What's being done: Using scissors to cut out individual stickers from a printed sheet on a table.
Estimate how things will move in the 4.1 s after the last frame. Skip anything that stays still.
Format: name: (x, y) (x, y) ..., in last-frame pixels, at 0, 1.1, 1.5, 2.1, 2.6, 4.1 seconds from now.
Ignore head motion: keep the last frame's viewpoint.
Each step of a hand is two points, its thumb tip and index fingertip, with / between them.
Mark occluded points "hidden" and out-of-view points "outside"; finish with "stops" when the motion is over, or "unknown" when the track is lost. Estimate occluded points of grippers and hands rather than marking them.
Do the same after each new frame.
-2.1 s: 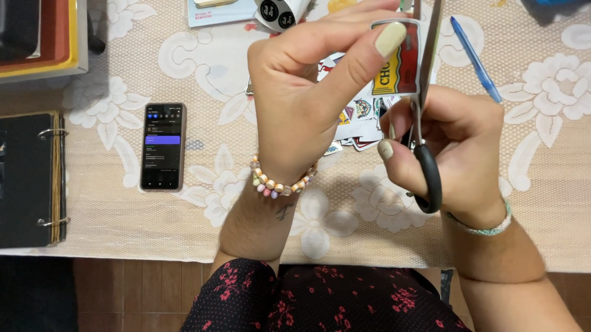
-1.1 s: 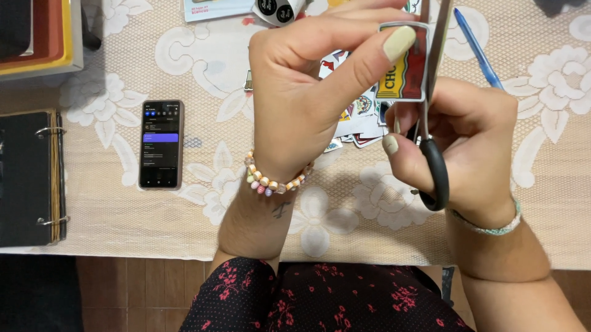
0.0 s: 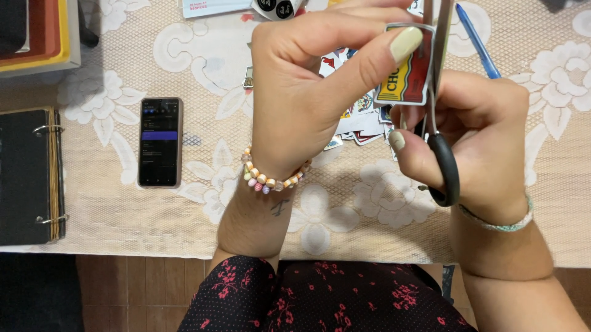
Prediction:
black-handled scissors: (432, 107) (442, 108) (444, 107) (455, 100) (450, 100) (439, 99)
yellow and red label sticker: (404, 65) (421, 70) (424, 71) (446, 57) (439, 57) (413, 41)
left hand: (406, 41)/(411, 39) (418, 50)/(424, 42) (419, 50)/(426, 41) (452, 72)/(450, 56) (443, 65)/(443, 66) (412, 48)/(408, 65)
right hand: (390, 126)/(408, 130) (396, 122)/(403, 112) (397, 121)/(405, 114) (408, 112)/(418, 97) (405, 113)/(417, 110) (397, 123)/(416, 124)

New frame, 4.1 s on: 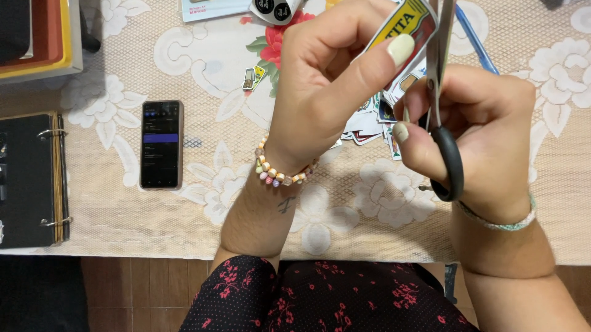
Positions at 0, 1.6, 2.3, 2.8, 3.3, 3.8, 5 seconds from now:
black-handled scissors: (434, 98) (533, 52) hidden hidden (578, 98) (475, 95) (443, 110)
yellow and red label sticker: hidden hidden (246, 71) (253, 75) (257, 82) stops
wrapped-candy picture sticker: (394, 147) (394, 147) (394, 147) (394, 147) (394, 147) hidden (401, 117)
left hand: (402, 48)/(400, 65) (427, 73)/(423, 86) (248, 73)/(245, 79) (257, 81)/(243, 84) (363, 143)/(356, 141) (406, 170)/(399, 155) (397, 119)/(395, 113)
right hand: (393, 123)/(412, 123) (454, 62)/(504, 58) unknown

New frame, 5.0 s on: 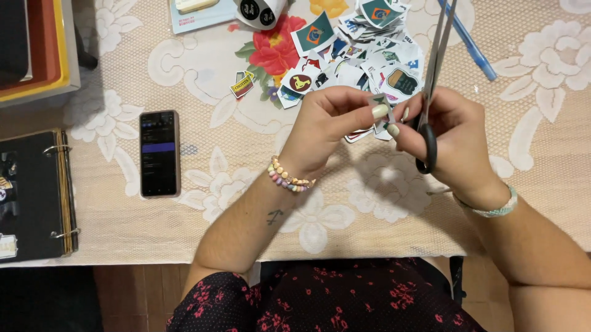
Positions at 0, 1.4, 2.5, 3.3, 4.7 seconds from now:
black-handled scissors: (427, 101) (390, 133) (401, 135) (404, 129) (404, 130)
wrapped-candy picture sticker: (384, 111) (376, 79) (378, 105) (378, 104) (370, 100)
left hand: (380, 113)/(379, 107) (370, 95)/(367, 92) (386, 116)/(389, 92) (384, 114)/(386, 96) (377, 112)/(379, 107)
right hand: (388, 127)/(408, 120) (353, 165)/(374, 152) (365, 167)/(382, 143) (368, 143)/(393, 146) (374, 149)/(393, 152)

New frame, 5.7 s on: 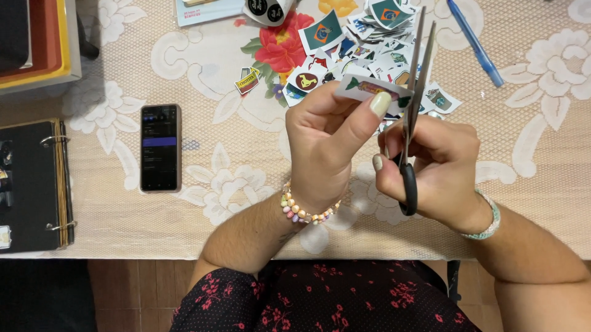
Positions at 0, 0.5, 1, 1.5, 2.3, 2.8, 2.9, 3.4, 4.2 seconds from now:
wrapped-candy picture sticker: (374, 93) (386, 76) (391, 82) (404, 78) (404, 76) (411, 84) (412, 84) (411, 92) (399, 89)
left hand: (381, 105)/(384, 101) (390, 112)/(389, 116) (395, 114)/(397, 117) (379, 103)/(381, 94) (377, 96)/(378, 93) (382, 101)/(381, 100) (383, 102)/(382, 101) (384, 108)/(386, 105) (386, 107)/(383, 108)
right hand: (377, 155)/(396, 158) (379, 155)/(397, 159) (386, 159)/(403, 158) (379, 163)/(393, 163) (373, 166)/(386, 166) (377, 166)/(388, 163) (375, 165)/(389, 164) (374, 164)/(391, 163) (378, 160)/(397, 160)

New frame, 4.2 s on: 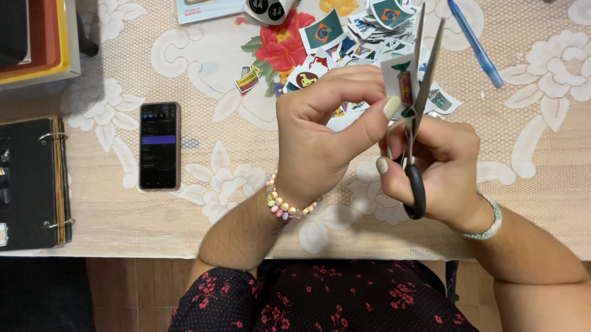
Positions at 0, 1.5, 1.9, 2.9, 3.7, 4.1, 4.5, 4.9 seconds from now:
black-handled scissors: (410, 137) (397, 137) (396, 140) (394, 138) (400, 139) (403, 138) (405, 137) (407, 137)
wrapped-candy picture sticker: (402, 88) (383, 95) (383, 99) (384, 99) (390, 109) (393, 112) (394, 116) (395, 118)
left hand: (388, 105)/(386, 106) (373, 97)/(372, 89) (375, 98)/(374, 95) (377, 97)/(376, 97) (383, 104)/(383, 105) (386, 107)/(385, 109) (387, 112)/(387, 114) (389, 116)/(389, 117)
right hand: (379, 159)/(398, 160) (371, 165)/(386, 165) (368, 165)/(386, 165) (370, 165)/(385, 165) (374, 164)/(389, 162) (375, 161)/(385, 157) stops

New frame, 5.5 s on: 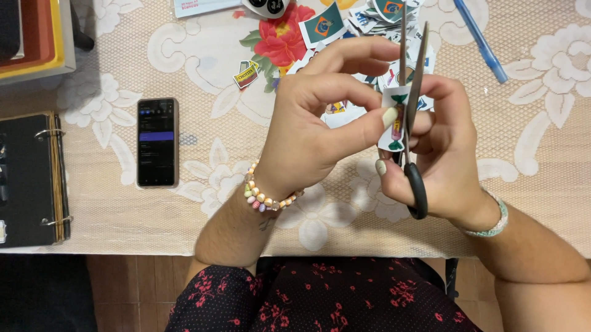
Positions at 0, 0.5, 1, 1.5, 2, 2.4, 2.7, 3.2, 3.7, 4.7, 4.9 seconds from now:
black-handled scissors: (407, 135) (404, 134) (411, 135) (418, 132) (418, 129) (418, 129) (412, 129) (402, 132) (399, 133) (417, 128) (418, 128)
wrapped-candy picture sticker: (394, 119) (390, 121) (399, 124) (410, 121) (412, 121) (405, 119) (389, 101) (379, 90) (379, 89) (386, 99) (387, 99)
left hand: (391, 113)/(388, 119) (385, 114)/(385, 117) (394, 117)/(391, 124) (400, 117)/(403, 122) (404, 121)/(402, 124) (398, 117)/(391, 121) (379, 102)/(381, 103) (366, 86)/(364, 88) (368, 83)/(363, 86) (395, 108)/(404, 92) (395, 109)/(405, 91)
right hand: (379, 160)/(409, 99) (381, 162)/(406, 107) (382, 162)/(408, 104) (383, 158)/(415, 104) (386, 153)/(408, 115) (388, 159)/(401, 129) (384, 159)/(402, 135) (376, 164)/(391, 138) (375, 164)/(391, 140) (381, 149)/(402, 128) (381, 150)/(402, 124)

